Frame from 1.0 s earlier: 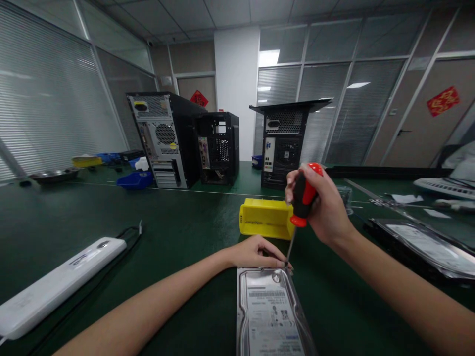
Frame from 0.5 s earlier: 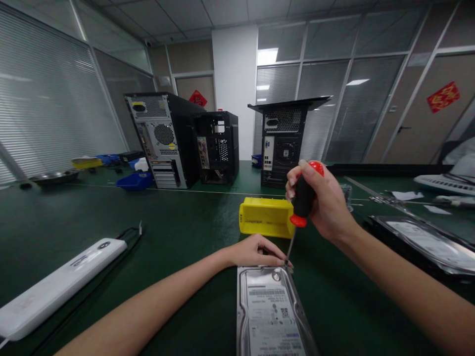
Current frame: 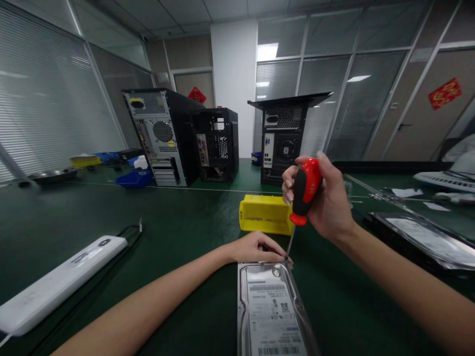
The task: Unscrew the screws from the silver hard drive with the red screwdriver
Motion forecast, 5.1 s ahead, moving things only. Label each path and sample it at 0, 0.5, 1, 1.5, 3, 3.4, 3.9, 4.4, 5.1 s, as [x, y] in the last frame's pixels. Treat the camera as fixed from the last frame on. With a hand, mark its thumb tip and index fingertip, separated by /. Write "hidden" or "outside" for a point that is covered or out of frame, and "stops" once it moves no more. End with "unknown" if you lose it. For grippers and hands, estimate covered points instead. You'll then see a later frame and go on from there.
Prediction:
right hand: [315, 154]/[296, 169] [313, 155]/[288, 169] [309, 158]/[283, 170] [313, 160]/[293, 178] [319, 161]/[288, 170] [301, 167]/[301, 172] [298, 169]/[290, 172] [288, 176]/[299, 167] [299, 167]/[300, 175]

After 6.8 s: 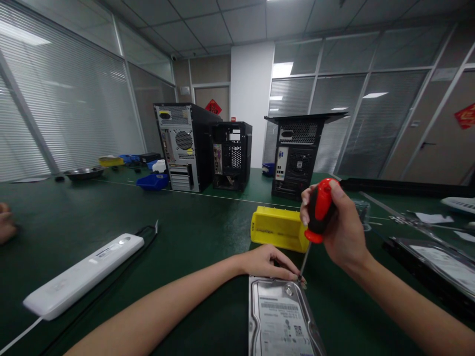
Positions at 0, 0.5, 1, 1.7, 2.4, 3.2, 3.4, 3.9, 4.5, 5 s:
right hand: [331, 183]/[309, 195] [320, 186]/[311, 198] [322, 186]/[305, 203] [326, 186]/[308, 188] [316, 190]/[314, 193] [344, 179]/[308, 188] [326, 184]/[319, 189] [325, 187]/[311, 185] [312, 186]/[319, 187] [320, 184]/[316, 185]

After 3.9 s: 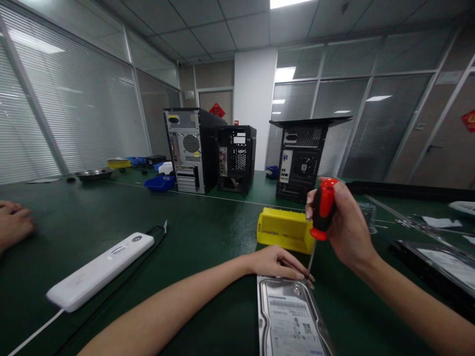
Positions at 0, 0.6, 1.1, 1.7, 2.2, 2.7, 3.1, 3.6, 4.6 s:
red and black screwdriver: [322, 219] [328, 219] [329, 219] [325, 220] [324, 220] [331, 222] [324, 221] stops
right hand: [333, 188]/[320, 186] [321, 187]/[328, 188] [328, 185]/[324, 187] [323, 188]/[316, 180] [326, 192]/[316, 184] [320, 191]/[333, 184] [326, 183]/[315, 184] [328, 184]/[318, 192] [325, 186]/[324, 202]

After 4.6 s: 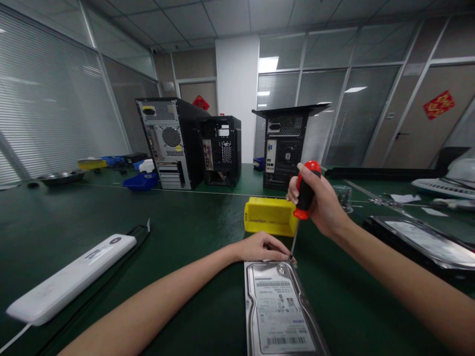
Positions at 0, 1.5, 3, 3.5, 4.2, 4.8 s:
left hand: [290, 261]/[295, 263] [285, 248]/[294, 249] [285, 251]/[294, 254] stops
right hand: [300, 167]/[301, 183] [294, 175]/[300, 171] [319, 164]/[302, 168] [306, 168]/[309, 171] [306, 169]/[298, 172] [310, 170]/[297, 172]

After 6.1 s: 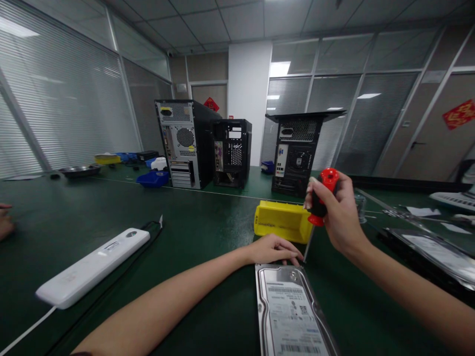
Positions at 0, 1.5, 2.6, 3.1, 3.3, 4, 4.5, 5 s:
left hand: [297, 258]/[305, 260] [298, 270]/[308, 263] stops
right hand: [314, 182]/[323, 175] [332, 174]/[314, 181] [345, 168]/[306, 183] [340, 171]/[310, 181] [331, 175]/[316, 194] [329, 177]/[310, 183] [328, 178]/[309, 184] [332, 176]/[311, 180]

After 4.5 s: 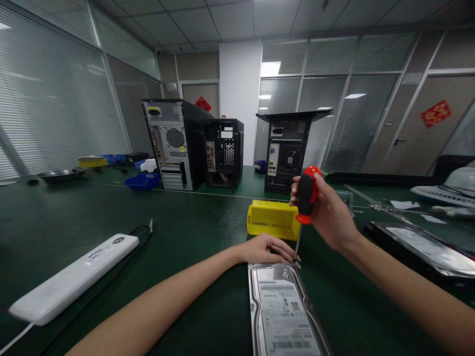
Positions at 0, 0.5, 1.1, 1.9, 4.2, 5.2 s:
right hand: [315, 175]/[298, 182] [319, 173]/[299, 177] [326, 169]/[303, 175] [320, 172]/[305, 177] [308, 176]/[311, 184] [313, 173]/[304, 185]

